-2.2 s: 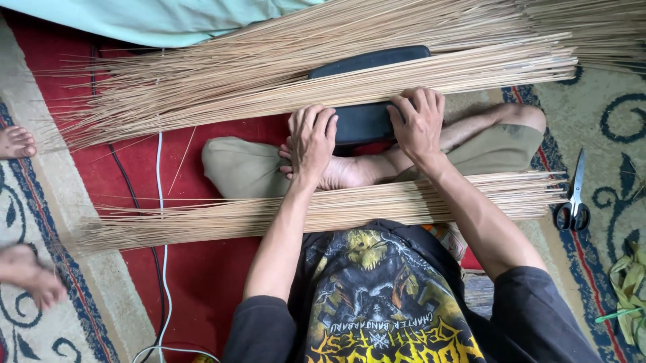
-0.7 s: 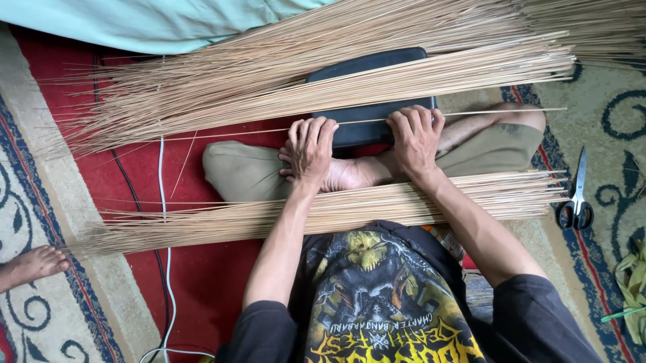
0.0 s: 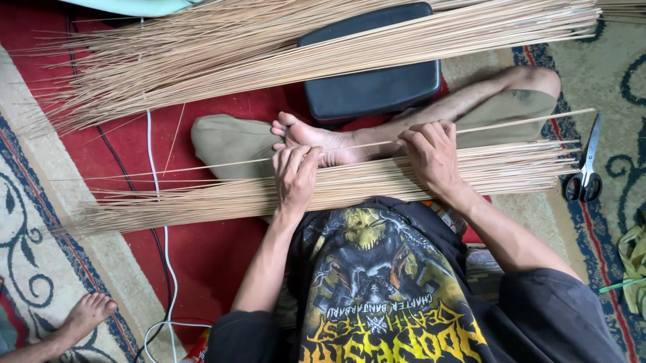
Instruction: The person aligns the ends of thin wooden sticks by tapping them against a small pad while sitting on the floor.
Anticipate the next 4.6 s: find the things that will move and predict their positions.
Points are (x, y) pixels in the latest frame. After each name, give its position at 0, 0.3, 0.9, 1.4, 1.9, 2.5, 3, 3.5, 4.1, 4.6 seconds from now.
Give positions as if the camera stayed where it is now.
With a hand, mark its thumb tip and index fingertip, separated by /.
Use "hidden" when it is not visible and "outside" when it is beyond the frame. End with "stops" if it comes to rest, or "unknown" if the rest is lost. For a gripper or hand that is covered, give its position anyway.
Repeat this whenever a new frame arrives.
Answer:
thin wooden stick: hidden hidden hidden hidden hidden hidden hidden hidden (338, 80) (339, 133)
left hand: (322, 152)/(322, 147) (318, 170)/(317, 166) (314, 187)/(307, 190) (314, 184)/(304, 182) (317, 177)/(307, 174) (325, 92)/(322, 85) (325, 81)/(328, 77) (321, 81)/(327, 75) (320, 87)/(327, 79) (312, 138)/(310, 136)
right hand: (394, 140)/(399, 136) (400, 161)/(408, 155) (391, 180)/(400, 179) (391, 180)/(402, 178) (393, 170)/(403, 169) (385, 77)/(388, 72) (384, 64)/(381, 65) (382, 64)/(381, 66) (387, 69)/(392, 67) (382, 126)/(386, 123)

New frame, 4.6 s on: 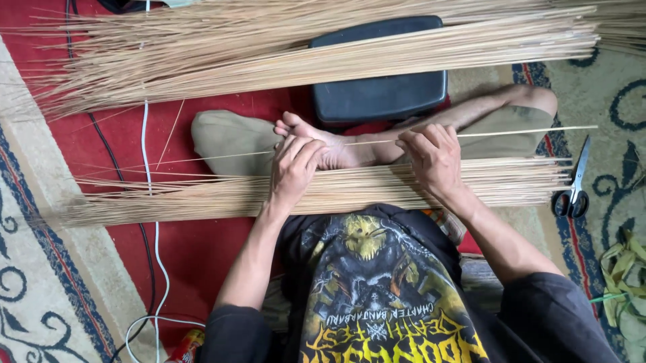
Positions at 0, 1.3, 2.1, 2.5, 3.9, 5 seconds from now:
left hand: (327, 147)/(324, 145) (335, 195)/(322, 175) (325, 156)/(315, 147) (359, 89)/(355, 85) (358, 87)/(358, 90) (352, 120)/(349, 115)
right hand: (397, 140)/(401, 137) (395, 190)/(402, 187) (404, 168)/(409, 160) (390, 96)/(394, 89) (404, 86)/(404, 95) (405, 113)/(413, 112)

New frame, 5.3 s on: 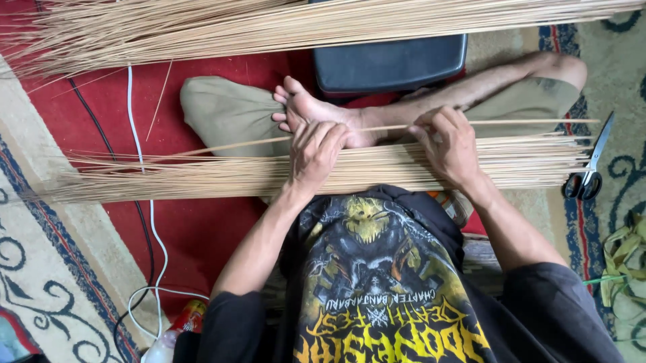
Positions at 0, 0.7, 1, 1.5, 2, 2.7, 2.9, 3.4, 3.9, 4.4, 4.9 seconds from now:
thin wooden stick: hidden hidden hidden hidden hidden (353, 60) (346, 75) (345, 128) hidden hidden hidden
left hand: (350, 132)/(347, 126) (344, 170)/(339, 171) (344, 175)/(333, 176) (340, 151)/(330, 146) (342, 61)/(341, 53) (340, 65)/(339, 57) (339, 78)/(339, 73) (326, 131)/(321, 127) (312, 169)/(310, 165) (311, 170)/(304, 171) (313, 171)/(305, 170)
right hand: (410, 128)/(418, 124) (392, 168)/(401, 164) (392, 172)/(404, 170) (403, 142)/(414, 141) (412, 52)/(413, 44) (414, 48)/(419, 41) (415, 63)/(419, 65) (417, 123)/(421, 120) (410, 158)/(418, 154) (404, 158)/(415, 157) (404, 161)/(416, 157)

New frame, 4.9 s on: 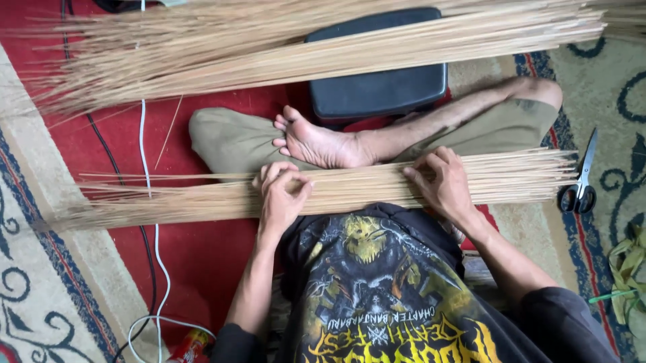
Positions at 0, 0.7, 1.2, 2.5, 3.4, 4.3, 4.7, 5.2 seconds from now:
left hand: (315, 183)/(307, 182) (347, 89)/(345, 81) (343, 85)/(342, 81) (344, 172)/(339, 170) (323, 128)/(317, 120) (330, 69)/(331, 65) (327, 73)/(330, 64) (332, 111)/(329, 106)
right hand: (404, 173)/(415, 170) (409, 74)/(409, 68) (405, 75)/(406, 69) (403, 167)/(406, 164) (394, 135)/(404, 119) (396, 63)/(398, 55) (402, 64)/(399, 51) (400, 103)/(403, 102)

